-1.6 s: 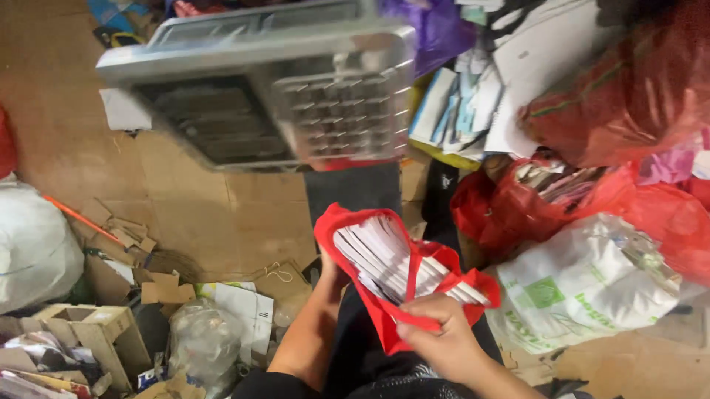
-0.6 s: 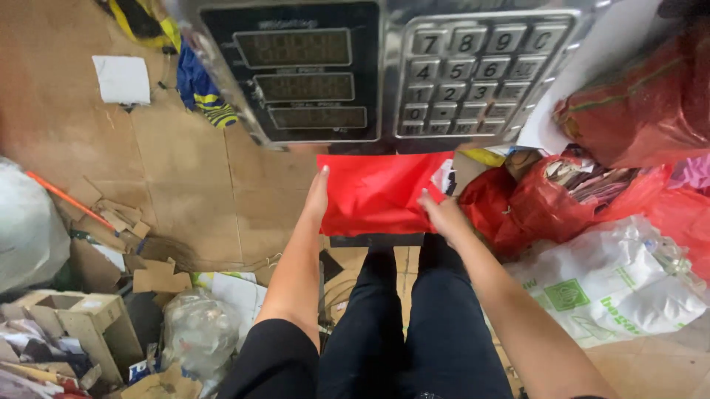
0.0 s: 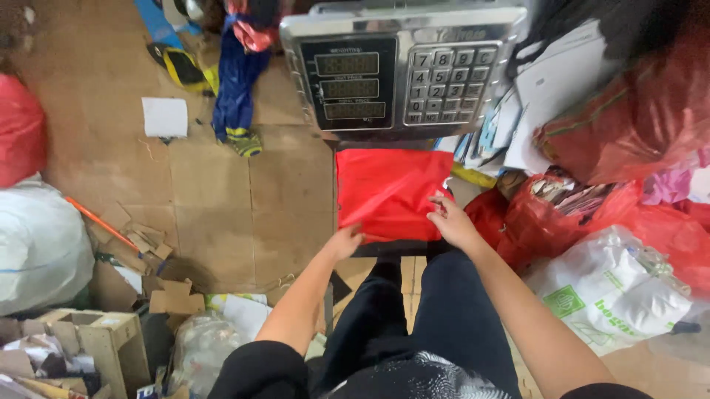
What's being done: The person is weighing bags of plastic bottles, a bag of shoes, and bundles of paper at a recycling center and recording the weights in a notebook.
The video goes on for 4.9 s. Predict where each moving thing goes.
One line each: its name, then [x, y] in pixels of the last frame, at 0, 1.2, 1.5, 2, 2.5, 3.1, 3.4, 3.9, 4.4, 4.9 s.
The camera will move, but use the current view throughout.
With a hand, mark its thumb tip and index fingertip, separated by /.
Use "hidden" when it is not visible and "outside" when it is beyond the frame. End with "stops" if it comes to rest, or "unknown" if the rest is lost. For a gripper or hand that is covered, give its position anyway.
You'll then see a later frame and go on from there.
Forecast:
black pocket notebook: hidden hidden hidden hidden hidden outside outside outside [603, 206] [400, 316]
left hand: [363, 235]/[359, 223] [352, 267]/[349, 250] [353, 268]/[350, 251] [353, 266]/[350, 249] [371, 258]/[370, 244] [669, 159]/[673, 136] outside outside [589, 193]/[539, 115] [330, 273]/[384, 246]
right hand: [429, 216]/[433, 197] [435, 156]/[455, 88] [419, 159]/[434, 90] [427, 177]/[436, 112] [526, 197]/[528, 174] outside outside outside [580, 247]/[586, 206] [461, 344]/[454, 318]

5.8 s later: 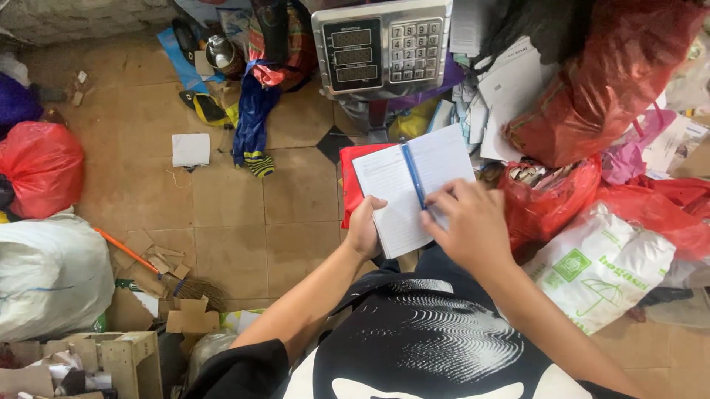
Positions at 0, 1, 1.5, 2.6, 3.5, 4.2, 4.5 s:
black pocket notebook: [416, 188] [498, 258] [525, 239] [468, 190] [468, 185] [463, 185] [460, 184]
blue pencil: [414, 177] [530, 206] [581, 240] [483, 209] [471, 225] [459, 224] [456, 224]
left hand: [381, 200]/[407, 187] [460, 249]/[471, 256] [475, 237]/[484, 243] [402, 199]/[432, 196] [402, 194]/[432, 189] [379, 175]/[425, 169] [380, 174]/[425, 171]
right hand: [429, 214]/[434, 199] [526, 232]/[523, 227] [545, 220]/[539, 206] [413, 191]/[418, 184] [412, 188]/[421, 187] [405, 189]/[414, 185] [403, 191]/[411, 187]

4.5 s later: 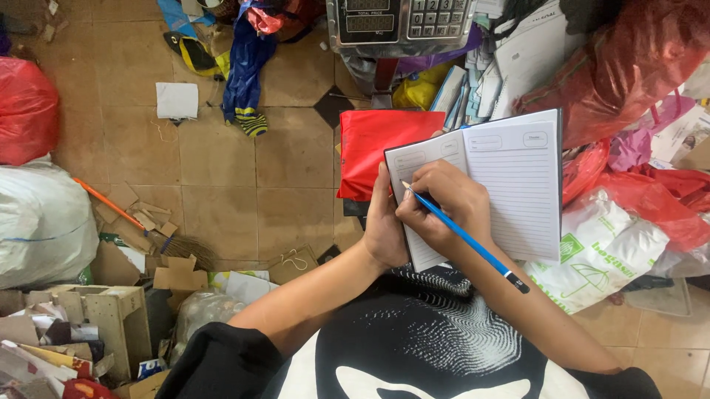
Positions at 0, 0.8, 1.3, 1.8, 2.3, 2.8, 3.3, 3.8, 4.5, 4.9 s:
blue pencil: [465, 236] [469, 239] [468, 240] [465, 238] [465, 237] [465, 239] [500, 238] [510, 221] [507, 235] [508, 238]
left hand: [381, 167]/[431, 167] [379, 167]/[431, 165] [380, 168]/[431, 167] [379, 167]/[432, 166] [380, 165]/[433, 163] [379, 166]/[434, 162] [399, 172]/[448, 172] [396, 171]/[448, 175] [398, 174]/[449, 180] [393, 170]/[450, 178]
right hand: [408, 193]/[418, 190] [410, 193]/[420, 189] [411, 192]/[421, 190] [412, 190]/[422, 189] [413, 188]/[422, 189] [413, 187]/[424, 189] [440, 189]/[445, 184] [440, 188]/[450, 182] [440, 191]/[456, 194] [435, 195]/[455, 197]

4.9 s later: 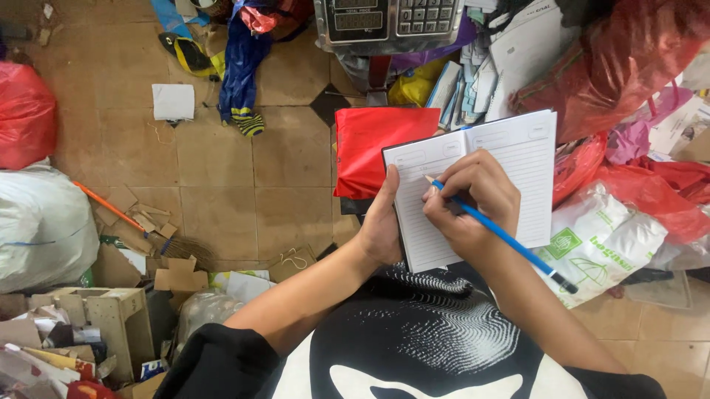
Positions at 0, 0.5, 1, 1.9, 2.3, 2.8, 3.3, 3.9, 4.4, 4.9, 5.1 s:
black pocket notebook: [470, 190] [466, 190] [459, 189] [459, 185] [457, 187] [459, 189] [461, 191] [452, 187] [452, 201] [443, 199] [455, 188]
blue pencil: [500, 234] [486, 238] [471, 236] [469, 233] [473, 236] [472, 237] [530, 169] [457, 165] [434, 186] hidden hidden
left hand: [387, 168]/[444, 175] [384, 169]/[441, 171] [377, 169]/[433, 168] [376, 167]/[431, 166] [376, 167]/[431, 168] [378, 168]/[432, 169] [384, 166]/[441, 171] [382, 160]/[443, 163] [410, 183]/[437, 173] [423, 187]/[428, 162] [438, 175]/[441, 148]
right hand: [428, 192]/[447, 193] [425, 191]/[441, 196] [414, 190]/[430, 195] [413, 187]/[429, 192] [416, 187]/[432, 193] [418, 187]/[434, 192] [460, 197]/[470, 184] [459, 209]/[468, 166] [450, 210]/[445, 183] [453, 229]/[482, 177] [462, 231]/[474, 198]

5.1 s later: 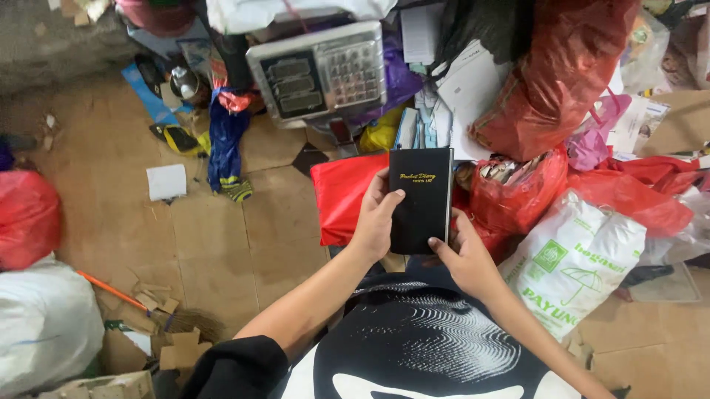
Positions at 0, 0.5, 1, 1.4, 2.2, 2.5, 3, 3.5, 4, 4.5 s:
red fabric bag of papers: [349, 199] [349, 199] [349, 199] [349, 199] [349, 199] [349, 199] [349, 199] [356, 194] [355, 202] [386, 264]
black pocket notebook: [419, 201] [551, 108] outside outside outside hidden hidden hidden hidden hidden
left hand: [401, 191]/[400, 168] [506, 193]/[510, 166] [538, 167]/[532, 149] [535, 145]/[531, 128] [538, 153]/[537, 140] [374, 240]/[368, 231] [343, 242]/[343, 236] [330, 195]/[318, 189] [320, 204]/[323, 211] [350, 255]/[356, 263]
right hand: [433, 239]/[439, 207] [554, 147]/[558, 127] outside outside [606, 31]/outside [507, 257]/[504, 246] [425, 207]/[426, 203] [376, 192]/[389, 180] [379, 197]/[383, 194] [413, 256]/[410, 266]

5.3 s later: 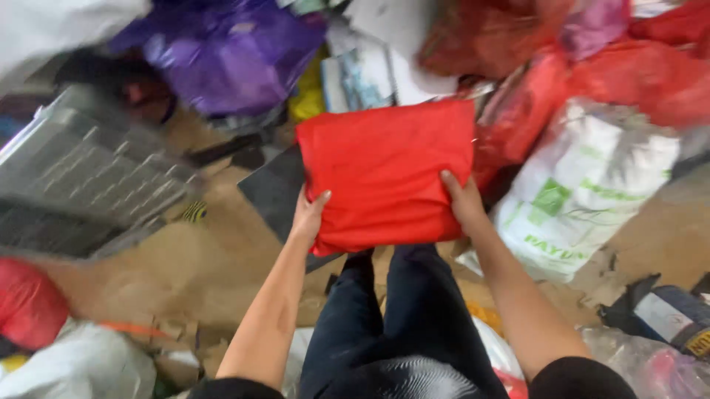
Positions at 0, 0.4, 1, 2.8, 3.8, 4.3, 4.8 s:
red fabric bag of papers: [386, 177] [450, 194] [591, 159] [564, 126] stops
red woven sack of shoes: [494, 35] [494, 35] [494, 35] hidden [455, 46] [457, 26] [474, 117]
left hand: [329, 196]/[314, 183] [386, 176]/[380, 170] [515, 103]/[499, 100] [421, 146]/[420, 138] [371, 3]/outside outside [376, 115]/[383, 101]
right hand: [450, 176]/[454, 164] [512, 204]/[508, 207] outside unknown

